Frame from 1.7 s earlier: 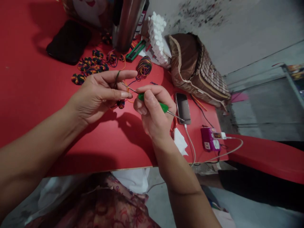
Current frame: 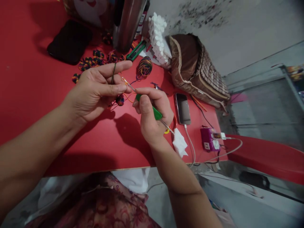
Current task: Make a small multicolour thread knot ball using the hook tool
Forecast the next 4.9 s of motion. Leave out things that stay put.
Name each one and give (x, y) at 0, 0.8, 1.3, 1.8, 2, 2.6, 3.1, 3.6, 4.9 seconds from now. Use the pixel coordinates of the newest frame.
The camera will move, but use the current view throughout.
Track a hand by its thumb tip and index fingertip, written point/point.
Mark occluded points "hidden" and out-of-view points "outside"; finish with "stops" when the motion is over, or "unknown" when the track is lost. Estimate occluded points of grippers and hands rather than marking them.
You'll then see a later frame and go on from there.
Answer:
green-handled crochet hook: (154, 111) (163, 110) (161, 106) (164, 106) (158, 108) (157, 112) (161, 112) (164, 110) (154, 113)
left hand: (132, 88)/(130, 64) (117, 91)/(133, 71) (132, 96)/(137, 69) (138, 89)/(133, 68) (140, 90)/(137, 66) (130, 90)/(130, 65) (123, 86)/(129, 69) (130, 91)/(134, 68) (132, 86)/(129, 65)
right hand: (143, 99)/(134, 90) (149, 98)/(142, 96) (147, 91)/(139, 91) (149, 90)/(138, 89) (144, 92)/(136, 90) (144, 97)/(136, 92) (147, 98)/(138, 96) (148, 93)/(144, 92) (141, 99)/(133, 93)

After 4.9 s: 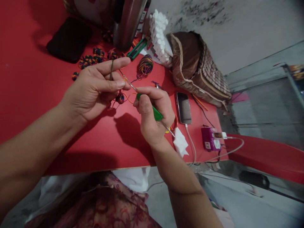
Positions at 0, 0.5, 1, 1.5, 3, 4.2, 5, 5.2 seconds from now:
green-handled crochet hook: (155, 112) (163, 111) (163, 108) (164, 106) (159, 111) (165, 107) (157, 112) (159, 111)
small multicolour thread knot piece: (120, 98) (120, 102) (122, 103) (122, 100) (117, 99) (122, 95) (118, 97) (118, 99)
left hand: (132, 85)/(129, 62) (122, 86)/(132, 69) (137, 92)/(138, 68) (137, 88)/(136, 67) (128, 86)/(126, 56) (133, 87)/(137, 65) (129, 87)/(132, 63) (123, 86)/(132, 65)
right hand: (141, 98)/(134, 92) (147, 96)/(140, 94) (146, 92)/(142, 91) (148, 90)/(142, 89) (146, 96)/(138, 91) (148, 92)/(141, 90) (144, 98)/(138, 89) (146, 97)/(138, 92)

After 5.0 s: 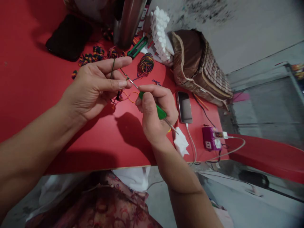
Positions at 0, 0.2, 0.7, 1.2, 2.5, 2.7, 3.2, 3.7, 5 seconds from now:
green-handled crochet hook: (158, 111) (161, 110) (164, 109) (165, 109) (165, 105) (154, 107) (152, 107) (158, 112) (169, 108)
small multicolour thread knot piece: (118, 96) (118, 98) (118, 101) (119, 103) (120, 99) (121, 101) (119, 102) (119, 99) (116, 105)
left hand: (129, 85)/(133, 61) (124, 85)/(133, 63) (117, 85)/(131, 68) (118, 86)/(132, 71) (136, 86)/(135, 59) (141, 91)/(136, 61) (139, 91)/(135, 60) (135, 87)/(130, 55) (122, 89)/(134, 69)
right hand: (145, 97)/(139, 88) (146, 96)/(139, 90) (147, 96)/(140, 92) (147, 97)/(139, 93) (147, 90)/(141, 88) (142, 91)/(136, 88) (140, 93)/(133, 90) (142, 98)/(138, 89) (151, 95)/(144, 93)

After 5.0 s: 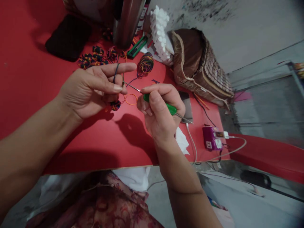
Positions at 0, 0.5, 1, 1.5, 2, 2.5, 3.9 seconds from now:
green-handled crochet hook: (168, 108) (167, 107) (156, 107) (156, 112) (162, 111) (164, 108) (155, 114)
small multicolour thread knot piece: (115, 104) (121, 96) (119, 103) (116, 97) (115, 102) (118, 102) (116, 100)
left hand: (121, 89)/(133, 69) (130, 87)/(136, 62) (138, 89)/(135, 57) (134, 87)/(127, 53) (114, 87)/(131, 68) (128, 92)/(137, 67) (132, 86)/(127, 51)
right hand: (150, 95)/(143, 93) (150, 91)/(142, 89) (141, 91)/(135, 89) (142, 99)/(137, 89) (145, 96)/(138, 91) (146, 94)/(138, 89) (143, 100)/(136, 89)

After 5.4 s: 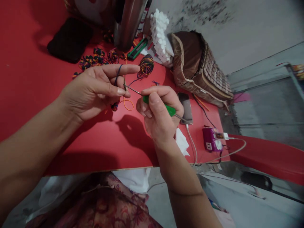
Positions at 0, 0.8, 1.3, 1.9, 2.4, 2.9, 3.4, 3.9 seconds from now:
green-handled crochet hook: (167, 109) (159, 106) (154, 114) (163, 112) (168, 108) (166, 107) (157, 109) (154, 115)
small multicolour thread knot piece: (114, 106) (118, 102) (117, 104) (113, 106) (121, 100) (117, 101) stops
left hand: (124, 93)/(139, 70) (141, 88)/(137, 62) (133, 89)/(128, 63) (114, 86)/(129, 71) (131, 89)/(138, 66) (133, 87)/(136, 65) (136, 88)/(137, 60) (140, 82)/(131, 51)
right hand: (148, 96)/(143, 94) (144, 91)/(136, 88) (140, 100)/(134, 90) (146, 97)/(138, 96) (152, 91)/(145, 91) (150, 90)/(144, 89) (143, 92)/(136, 90) (143, 102)/(136, 90)

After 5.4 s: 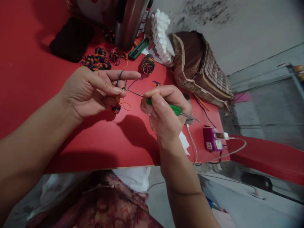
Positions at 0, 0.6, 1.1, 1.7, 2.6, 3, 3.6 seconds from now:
green-handled crochet hook: (171, 108) (165, 103) (172, 94) (151, 82) (160, 96) stops
small multicolour thread knot piece: hidden (128, 105) (137, 108) (133, 108) (127, 95) (132, 94) (132, 97)
right hand: (153, 93)/(147, 95) (149, 89)/(146, 88) (161, 76)/(157, 75) (152, 75)/(150, 76) (146, 80)/(144, 81) (143, 83)/(143, 85) (139, 86)/(140, 90)

